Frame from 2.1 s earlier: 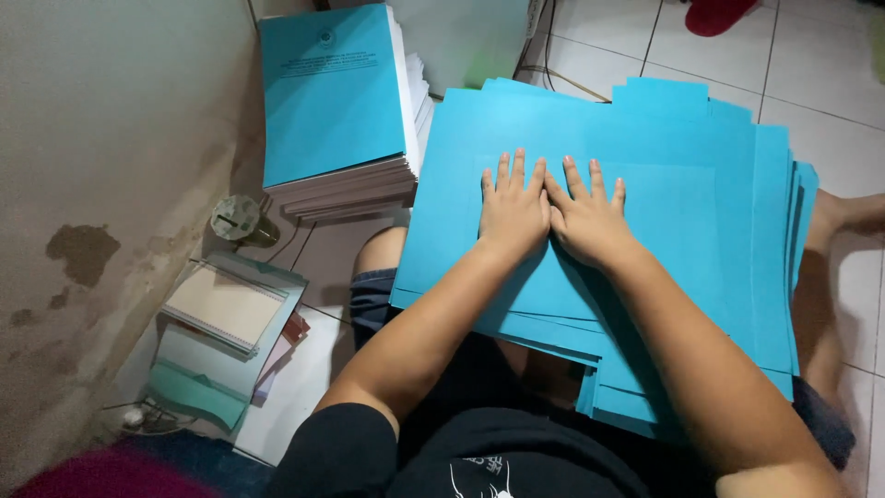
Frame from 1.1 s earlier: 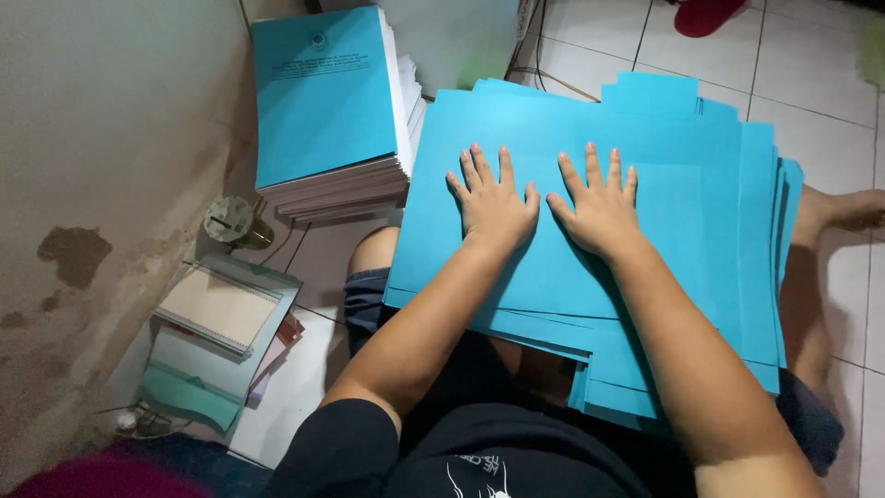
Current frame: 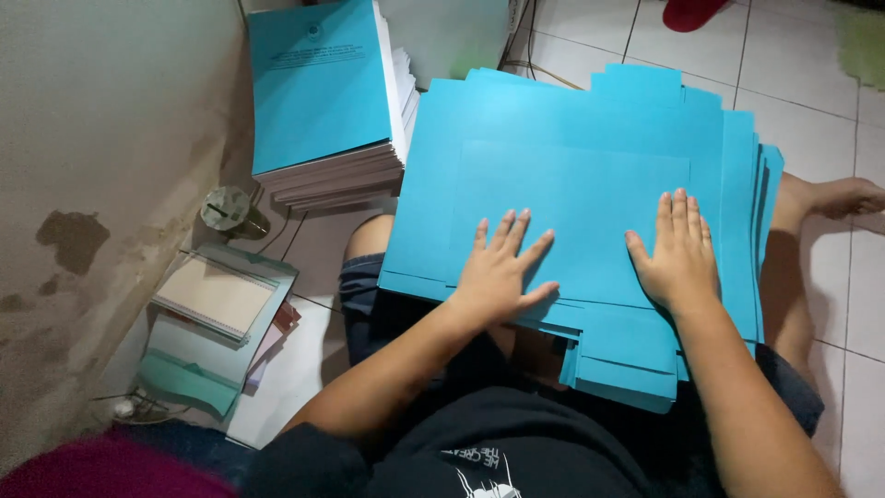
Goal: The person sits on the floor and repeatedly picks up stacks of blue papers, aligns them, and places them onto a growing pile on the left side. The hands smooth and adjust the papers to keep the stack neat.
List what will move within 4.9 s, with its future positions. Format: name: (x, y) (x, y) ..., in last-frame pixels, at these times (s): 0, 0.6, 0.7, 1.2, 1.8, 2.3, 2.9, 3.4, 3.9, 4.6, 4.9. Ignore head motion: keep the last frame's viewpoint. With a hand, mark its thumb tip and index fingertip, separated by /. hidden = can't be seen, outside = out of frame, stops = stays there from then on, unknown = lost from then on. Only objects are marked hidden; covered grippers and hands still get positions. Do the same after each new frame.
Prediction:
blue paper folder: (570, 225) (578, 229) (578, 229) (582, 268) (538, 107) (326, 58) (317, 85) (313, 85) (320, 86) stops
blue paper folder: hidden hidden hidden hidden (568, 188) (568, 188) (568, 188) (568, 188) (568, 188) (568, 188) (562, 207)
left hand: (556, 287)/(551, 235) (522, 257)/(506, 210) (522, 256)/(505, 209) (524, 358)/(525, 279) (375, 240)/(395, 245) (228, 110)/(216, 88) (296, 167)/(257, 133) (292, 162)/(254, 133) (400, 216)/(408, 207) (581, 356)/(605, 293) (571, 360)/(602, 300)
right hand: (628, 235)/(665, 199) (499, 184)/(503, 148) (532, 176)/(540, 143) (703, 228)/(695, 203) (596, 208)/(625, 159) (392, 45)/(390, 21) (372, 100)/(379, 81) (354, 116)/(379, 84) (508, 203)/(500, 192) (599, 371)/(601, 298) (600, 372)/(600, 307)

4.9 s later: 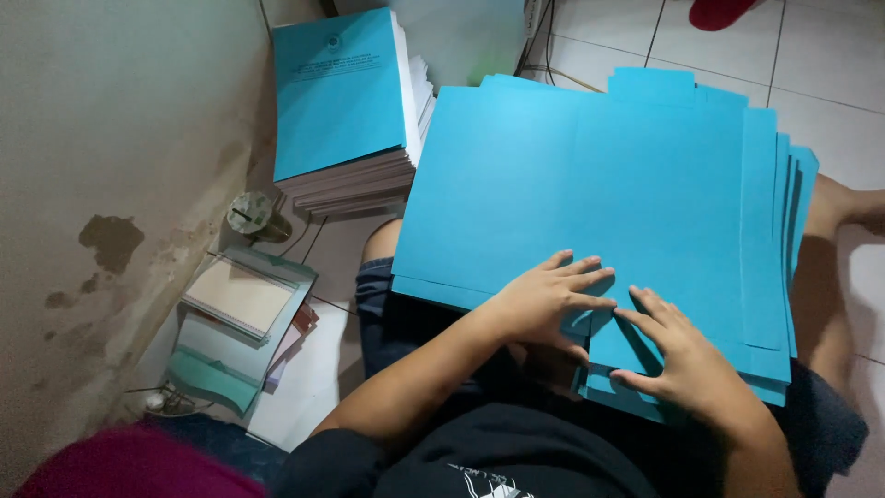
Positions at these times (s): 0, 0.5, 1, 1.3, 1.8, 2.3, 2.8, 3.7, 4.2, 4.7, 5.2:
blue paper folder: (578, 210) (575, 204) (570, 200) (569, 202) (571, 210) (570, 210) (561, 208) (558, 205) (602, 224) (508, 190) (489, 204)
left hand: (583, 366)/(616, 305) (595, 304)/(619, 265) (595, 298)/(615, 270) (594, 308)/(609, 280) (586, 311)/(598, 287) (580, 299)/(599, 286) (577, 298)/(598, 288) (599, 301)/(612, 302) (486, 260)/(507, 249) (585, 345)/(610, 307) (600, 322)/(631, 285)
right hand: (613, 380)/(614, 312) (657, 298)/(661, 281) (655, 291)/(667, 267) (609, 308)/(633, 263) (629, 293)/(670, 261) (609, 291)/(648, 258) (601, 298)/(630, 260) (852, 340)/(857, 312) (772, 366)/(796, 319) (676, 321)/(696, 268) (629, 301)/(638, 259)

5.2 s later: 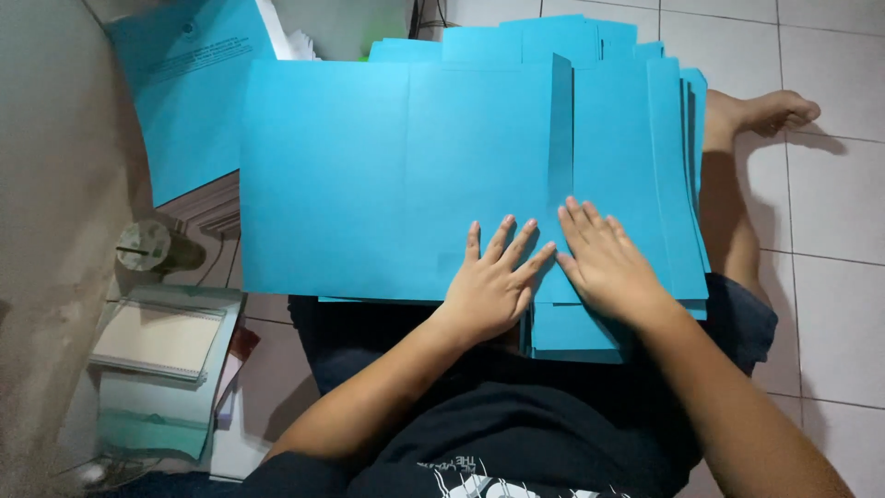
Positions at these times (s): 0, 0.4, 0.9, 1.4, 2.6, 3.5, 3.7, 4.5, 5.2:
blue paper folder: (409, 183) (407, 183) (406, 182) (404, 179) (407, 183) (563, 175) (520, 180) (520, 187) (514, 186)
left hand: (533, 286)/(555, 243) (551, 290)/(555, 245) (553, 292)/(554, 241) (554, 293)/(554, 243) (532, 341)/(546, 316) (362, 151)/(361, 132) (380, 133)/(370, 118) (501, 206)/(485, 154) (465, 169)/(417, 135)
right hand: (559, 257)/(560, 213) (551, 210)/(563, 164) (547, 120)/(559, 78) (557, 233)/(565, 186) (705, 171)/(675, 149) (712, 168)/(710, 166) (633, 161)/(656, 126) (502, 184)/(500, 146) (557, 137)/(592, 99)

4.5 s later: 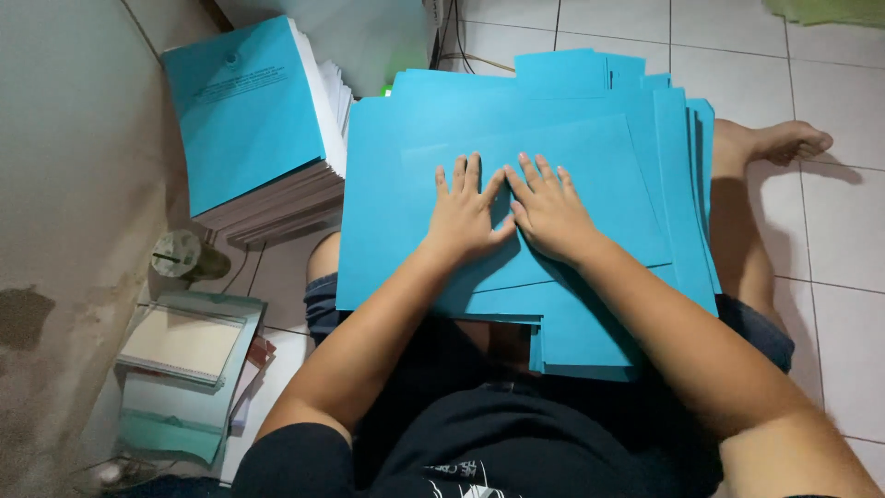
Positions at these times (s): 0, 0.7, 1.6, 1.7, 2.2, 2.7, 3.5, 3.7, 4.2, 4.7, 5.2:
blue paper folder: (532, 208) (527, 208) (532, 210) (531, 206) (521, 212) (526, 209) (511, 212) (512, 234) (437, 121) (240, 87) (245, 110)
left hand: (514, 225)/(500, 176) (481, 189)/(437, 157) (481, 212)/(455, 178) (511, 230)/(484, 187) (493, 239)/(479, 196) (499, 194)/(480, 155) (481, 302)/(467, 249) (450, 330)/(460, 280) (312, 310)/(329, 306) (196, 152)/(134, 134) (233, 188)/(194, 174)
right hand: (516, 205)/(515, 169) (569, 162)/(603, 128) (592, 202)/(619, 159) (592, 202)/(618, 158) (505, 218)/(504, 176) (501, 207)/(492, 167) (562, 261)/(585, 222) (610, 269)/(632, 245) (510, 254)/(527, 203) (298, 84)/(275, 51) (314, 130)/(316, 98)

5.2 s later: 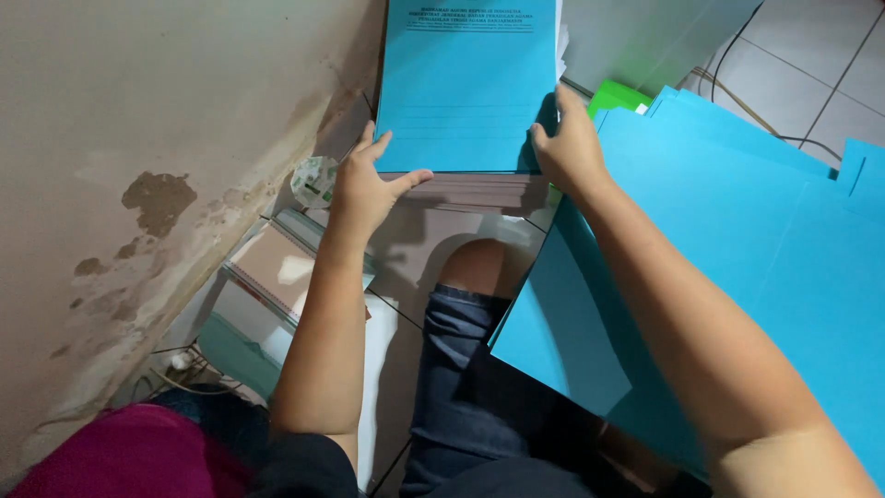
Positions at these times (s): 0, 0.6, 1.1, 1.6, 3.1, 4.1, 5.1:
blue paper folder: (747, 277) (747, 277) (747, 277) (660, 262) (657, 247) (690, 266) (641, 231)
left hand: (431, 173)/(387, 130) (452, 192)/(409, 147) outside/(806, 497) outside (737, 440)/(772, 438) (603, 448)/(660, 406) (588, 390)/(636, 404)
right hand: (533, 126)/(552, 85) (555, 180)/(598, 103) outside/(826, 468) outside (783, 440)/(844, 413) outside/(838, 482) outside/(768, 478)

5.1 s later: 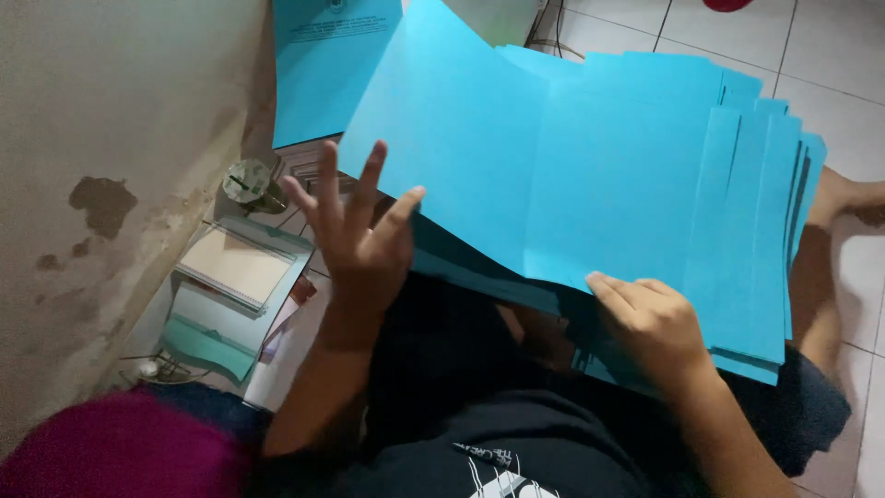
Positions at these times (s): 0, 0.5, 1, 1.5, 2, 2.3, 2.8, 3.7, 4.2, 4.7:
blue paper folder: (542, 180) (514, 183) (509, 193) (504, 192) (502, 190) (502, 193) (500, 190) (503, 193) stops
left hand: (400, 204)/(430, 204) (548, 300)/(571, 278) (571, 315)/(600, 296) (568, 370)/(626, 317) (569, 368)/(624, 313) (569, 368)/(623, 313) (571, 358)/(621, 317) (573, 363)/(626, 315) (584, 342)/(623, 316) (577, 347)/(625, 312)
right hand: (602, 301)/(592, 283) (611, 311)/(610, 289) (670, 325)/(705, 275) (635, 313)/(628, 269) (629, 287)/(650, 244) (634, 227)/(659, 188) (643, 205)/(664, 169) (651, 179)/(674, 140) (633, 245)/(657, 202) (639, 212)/(662, 172)

